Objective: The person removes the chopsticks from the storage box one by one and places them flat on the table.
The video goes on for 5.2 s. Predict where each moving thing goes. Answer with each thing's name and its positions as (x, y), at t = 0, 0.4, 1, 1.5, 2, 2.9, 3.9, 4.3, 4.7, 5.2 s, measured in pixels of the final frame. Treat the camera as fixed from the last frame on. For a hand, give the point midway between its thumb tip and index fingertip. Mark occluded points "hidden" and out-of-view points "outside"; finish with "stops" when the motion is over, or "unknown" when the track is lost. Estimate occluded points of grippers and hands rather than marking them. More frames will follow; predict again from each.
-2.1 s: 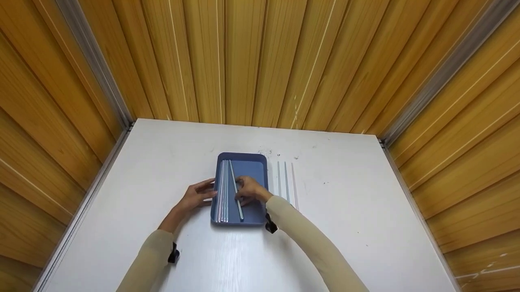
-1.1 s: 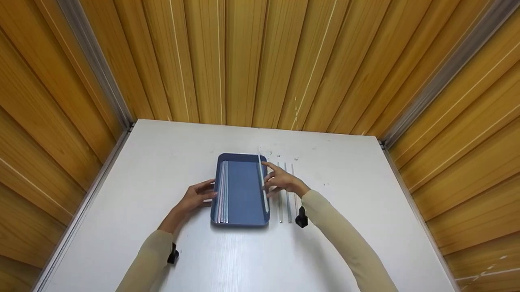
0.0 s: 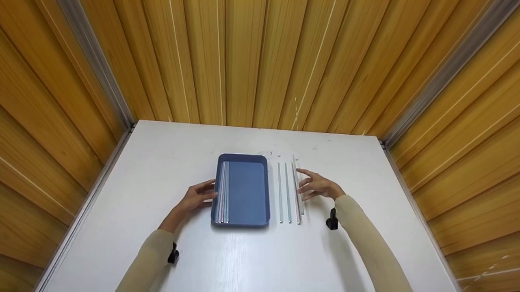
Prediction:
pale green chopstick: (298, 185) (304, 189) (304, 194) stops
right hand: (303, 182) (309, 188) (308, 193) (307, 194) (304, 182) (254, 180) (232, 187) (233, 189) (236, 189) (240, 186)

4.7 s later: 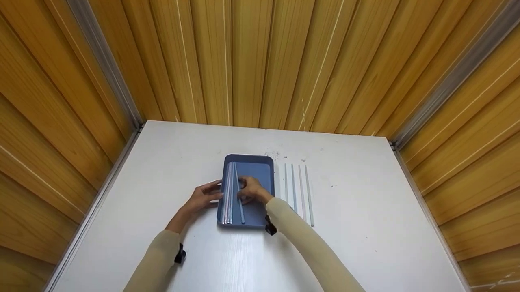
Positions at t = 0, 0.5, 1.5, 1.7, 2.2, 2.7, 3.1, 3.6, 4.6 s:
light blue chopstick: (240, 193) (242, 191) (265, 183) (274, 182) (299, 183) (317, 191) (320, 197) stops
right hand: (242, 190) (246, 187) (271, 179) (280, 177) (305, 179) (324, 188) (324, 194) (322, 193) (292, 174)

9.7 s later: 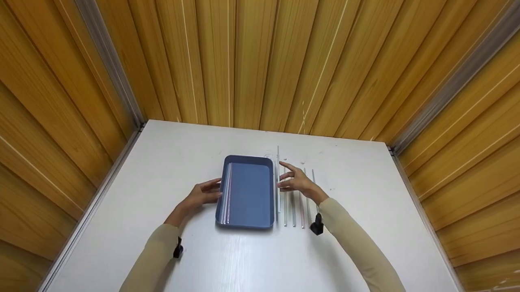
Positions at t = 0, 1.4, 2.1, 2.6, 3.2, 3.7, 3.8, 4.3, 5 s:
light blue chopstick: (278, 179) (329, 202) stops
right hand: (283, 176) (333, 200) (332, 201) (332, 199) (316, 182) (282, 177) (274, 177) (246, 187) (234, 191)

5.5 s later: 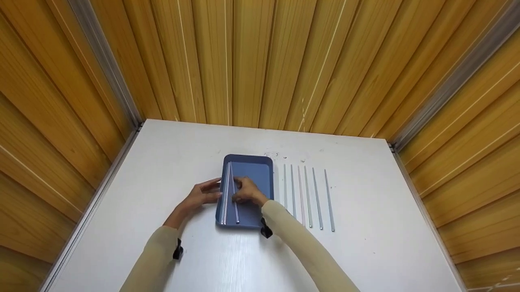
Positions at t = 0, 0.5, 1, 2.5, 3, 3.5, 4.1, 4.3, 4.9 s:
lavender chopstick: (234, 192) (237, 189) (246, 187) (306, 183) (330, 193) (341, 200) stops
right hand: (237, 192) (241, 189) (251, 186) (310, 182) (334, 190) (345, 199) stops

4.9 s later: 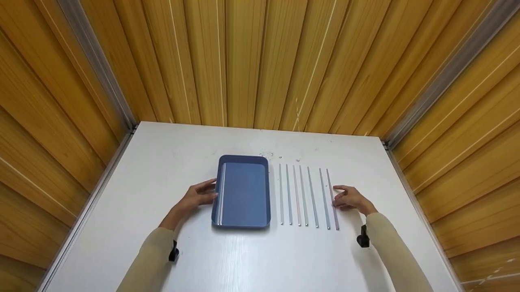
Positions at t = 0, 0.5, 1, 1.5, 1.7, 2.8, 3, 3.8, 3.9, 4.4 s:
pale pink chopstick: (222, 195) (222, 195) (222, 195) (222, 195) (222, 195) (222, 195) (225, 193) (230, 192) (231, 192) (241, 192)
right hand: (338, 197) (324, 184) (287, 177) (251, 182) (243, 186) (229, 192) (230, 192) (234, 191) (236, 190) (246, 189)

